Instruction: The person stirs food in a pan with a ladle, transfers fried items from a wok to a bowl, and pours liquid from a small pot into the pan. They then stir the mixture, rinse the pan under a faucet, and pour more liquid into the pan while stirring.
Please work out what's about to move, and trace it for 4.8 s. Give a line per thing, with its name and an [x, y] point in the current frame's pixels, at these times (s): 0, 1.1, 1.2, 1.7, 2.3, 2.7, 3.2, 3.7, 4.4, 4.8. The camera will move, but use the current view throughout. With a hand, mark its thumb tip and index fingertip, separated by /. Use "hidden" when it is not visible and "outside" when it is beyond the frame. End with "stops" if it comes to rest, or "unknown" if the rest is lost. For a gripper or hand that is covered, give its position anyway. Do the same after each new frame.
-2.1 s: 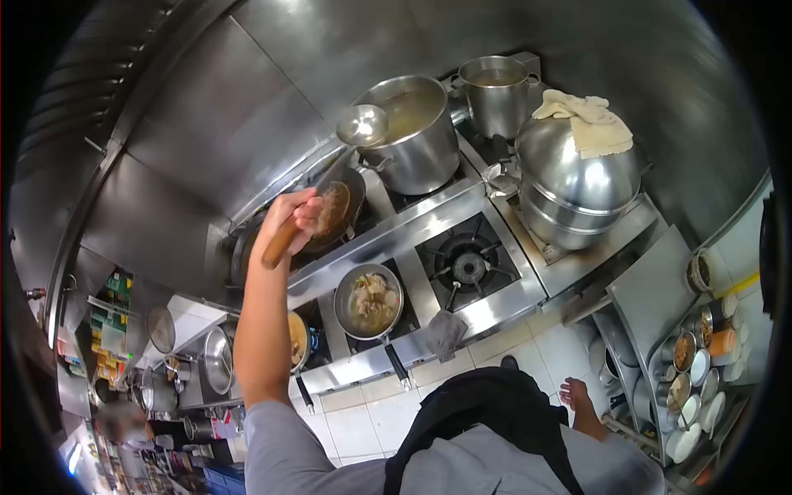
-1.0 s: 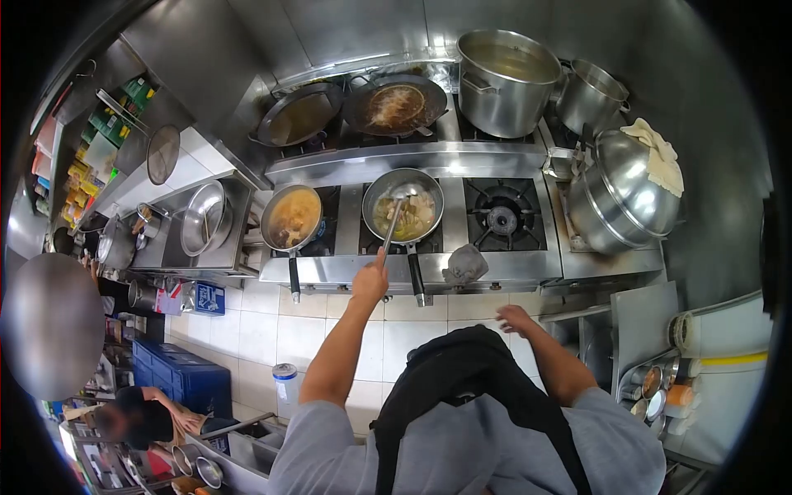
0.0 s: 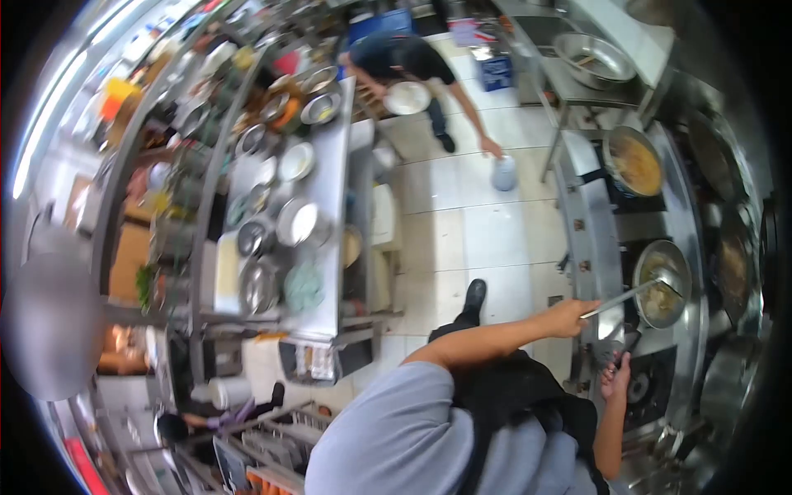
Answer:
steel ladle with wooden handle: [619, 299] [627, 303] [625, 299] [639, 278] [624, 289] stops
steel pan with black handle (meat and vegetable soup): [661, 285] [675, 307] [675, 307] [675, 307] [663, 289] stops
gray cloth: [609, 351] [609, 351] [609, 351] [609, 351] [609, 351] [613, 383] [642, 433] [676, 395] [688, 378] [704, 339]
left hand: [584, 323]/[600, 301] [601, 320]/[616, 304] [593, 316]/[606, 301] [610, 304]/[625, 288] [591, 317]/[607, 285] [586, 314]/[590, 277] [469, 287]/[463, 274] [450, 324]/[445, 317] [454, 321]/[452, 316] [467, 320]/[465, 312]
right hand: [627, 352]/[614, 354] [537, 435]/[533, 432] [532, 439]/[529, 435] [534, 427]/[534, 426] [605, 363]/[624, 359] [617, 385]/[619, 382] [642, 425]/[645, 410] [685, 403]/[694, 381] [695, 389]/[700, 375] [716, 350]/[718, 331]

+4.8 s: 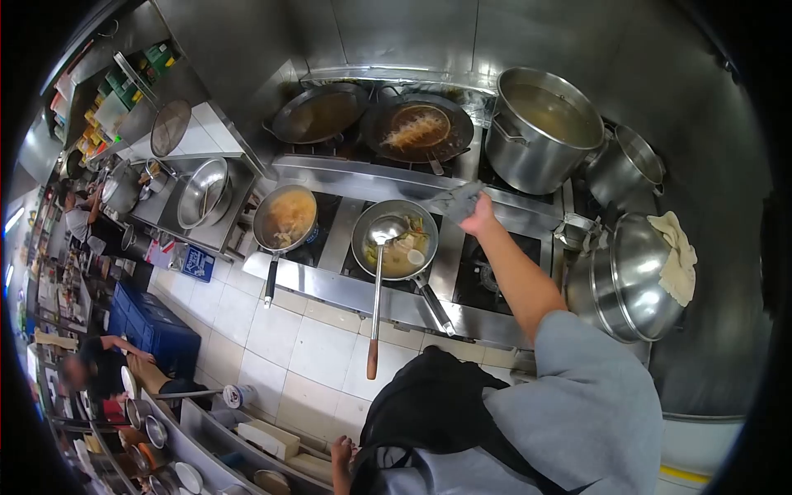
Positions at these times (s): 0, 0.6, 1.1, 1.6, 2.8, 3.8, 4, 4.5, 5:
gray cloth: [457, 203] [432, 178] [440, 175] [451, 162] [443, 153] [442, 156] [447, 157] [436, 172] [435, 168]
left hand: [349, 438]/[345, 434] [363, 444]/[359, 441] [354, 440]/[351, 435] [356, 443]/[353, 441] [365, 451]/[363, 448] [367, 451]/[364, 447] [366, 450]/[364, 446] [364, 459]/[361, 452] [362, 446]/[360, 442]
right hand: [475, 187]/[453, 183] [429, 166]/[423, 169] [438, 164]/[431, 168] [446, 146]/[437, 150] [437, 141]/[428, 143] [437, 142]/[429, 146] [436, 140]/[428, 141] [434, 159]/[427, 163] [435, 159]/[426, 161]

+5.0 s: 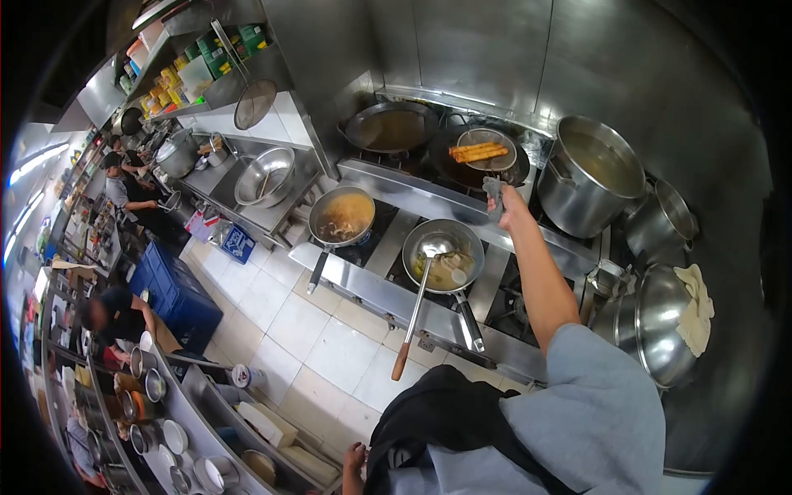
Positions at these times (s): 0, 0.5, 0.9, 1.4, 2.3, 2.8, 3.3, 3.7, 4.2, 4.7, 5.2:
gray cloth: [494, 194] [491, 206] [384, 315] [252, 485] outside outside outside [235, 465] [249, 280] [249, 213] [242, 263]
wire mesh strainer: [485, 151] [471, 147] [304, 227] [181, 475] outside outside outside [156, 458] [226, 212] [254, 179] [269, 180]
bunch of fried spring rolls: [479, 152] [449, 158] [264, 274] [190, 470] outside stops
left hand: [364, 447]/[362, 444] [373, 451]/[373, 448] [355, 469]/[353, 466] outside outside outside outside outside [331, 493]/[333, 492] [308, 452]/[310, 452] [314, 459]/[319, 458]
right hand: [496, 186]/[488, 187] [491, 193]/[484, 197] [378, 296]/[376, 312] [240, 481]/[244, 484] outside outside outside [218, 462]/[222, 466] [241, 267]/[238, 272] [244, 204]/[242, 206] [236, 250]/[232, 256]

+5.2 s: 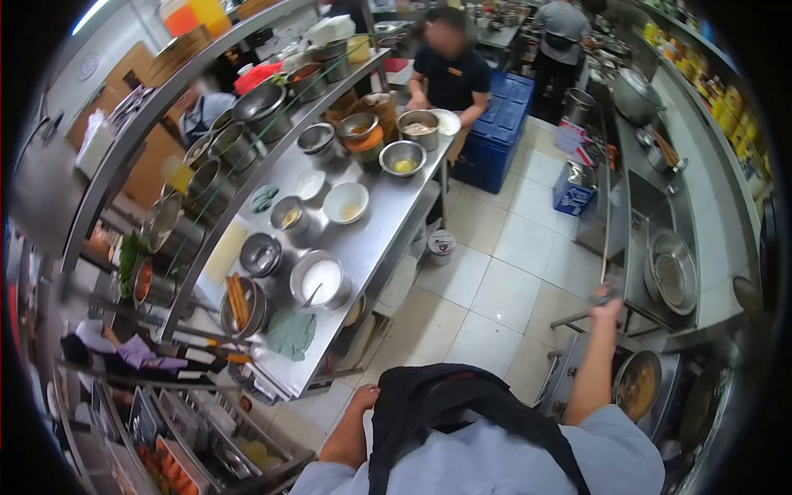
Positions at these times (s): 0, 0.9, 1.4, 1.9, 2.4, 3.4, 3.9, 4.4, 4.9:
gray cloth: [604, 296] outside outside hidden hidden hidden hidden hidden hidden
left hand: [379, 389]/[378, 388] [362, 378]/[367, 376] [406, 388]/[407, 383] [490, 454]/[495, 445] outside outside outside/[536, 490] [529, 492]/[542, 485] [529, 490]/[541, 480]
right hand: [616, 284]/[610, 283] outside/[459, 494] outside outside outside outside outside outside [519, 446]/[513, 446]

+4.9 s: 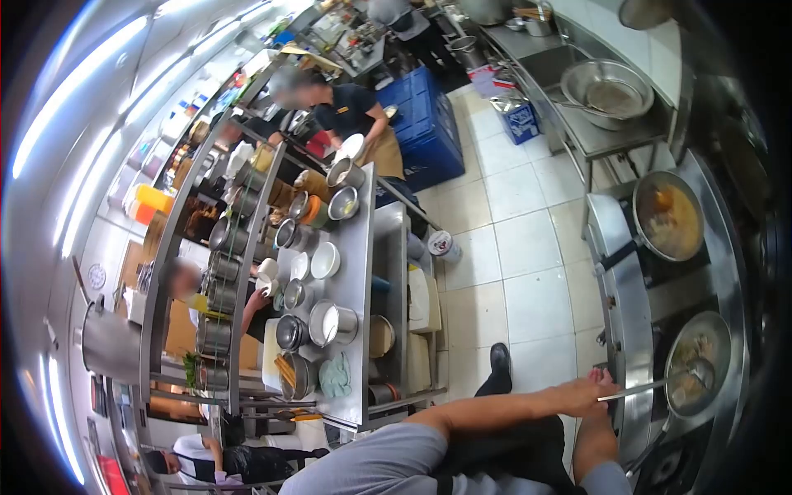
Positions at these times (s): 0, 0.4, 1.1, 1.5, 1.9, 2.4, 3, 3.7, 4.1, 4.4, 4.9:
steel ladle with wooden handle: [637, 390] [643, 378] [647, 383] [650, 381] [645, 379] [647, 381] [647, 381] [646, 398] [599, 413] [526, 410] [463, 396]
steel pan with black handle (meat and vegetable soup): [697, 364] [697, 364] [697, 364] [697, 364] [697, 364] [697, 364] [697, 364] [699, 369] [683, 382] [633, 372] [567, 344]
left hand: [605, 407]/[616, 387] [607, 394]/[612, 381] [614, 387]/[635, 373] [611, 382]/[631, 360] [590, 381]/[607, 351] [445, 353]/[448, 341] [562, 348]/[563, 335] [604, 411]/[609, 401] [548, 418]/[555, 410] [467, 419]/[474, 407] [420, 411]/[425, 401]
right hand: [609, 367]/[602, 371] [620, 345]/[616, 343] [605, 367]/[599, 362] [588, 385]/[579, 380] [571, 382]/[560, 379] [556, 402]/[557, 401] [640, 469]/[634, 461] [635, 438]/[636, 444] [606, 475]/[610, 469] [554, 485]/[560, 487] [509, 468]/[519, 469]

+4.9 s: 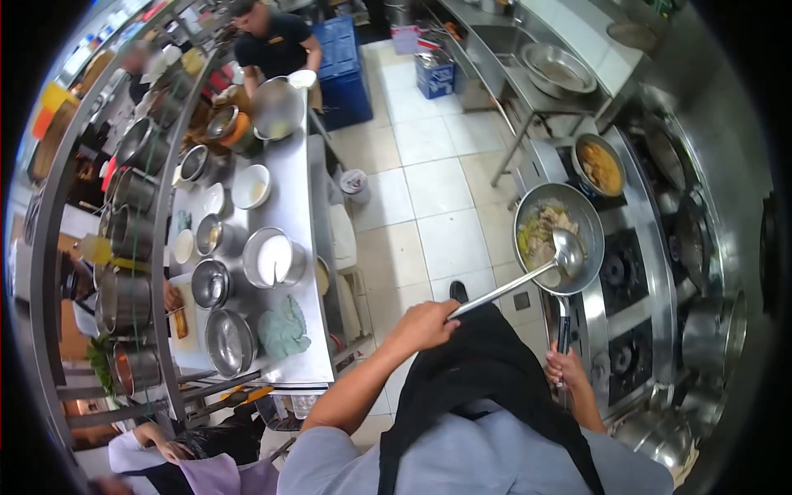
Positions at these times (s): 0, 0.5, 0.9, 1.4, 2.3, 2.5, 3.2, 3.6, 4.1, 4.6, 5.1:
steel ladle with wooden handle: [501, 291] [465, 286] [418, 245] [332, 153] [284, 117] [285, 132] [288, 148] [226, 159] [230, 205] [230, 169] [304, 152]
steel pan with black handle (meat and vegetable soup): [559, 240] [507, 219] [447, 182] [372, 122] [341, 112] [338, 106] [327, 118] [287, 131] [298, 130] [319, 127] [319, 124]
left hand: [456, 323]/[454, 312] [428, 327]/[426, 317] [398, 312]/[390, 296] [325, 216]/[316, 202] [267, 167]/[265, 150] [272, 172]/[271, 166] [274, 185]/[285, 181] [210, 208]/[219, 200] [225, 235]/[233, 237] [238, 236]/[225, 217] [287, 213]/[284, 188]
right hand: [548, 355]/[557, 353] [521, 333]/[531, 330] [491, 287]/[502, 283] [443, 186]/[451, 182] [398, 160]/[406, 154] [387, 157]/[394, 153] [388, 165]/[395, 158] [354, 169]/[360, 160] [361, 168]/[368, 160] [387, 165]/[394, 160] [390, 163]/[396, 156]

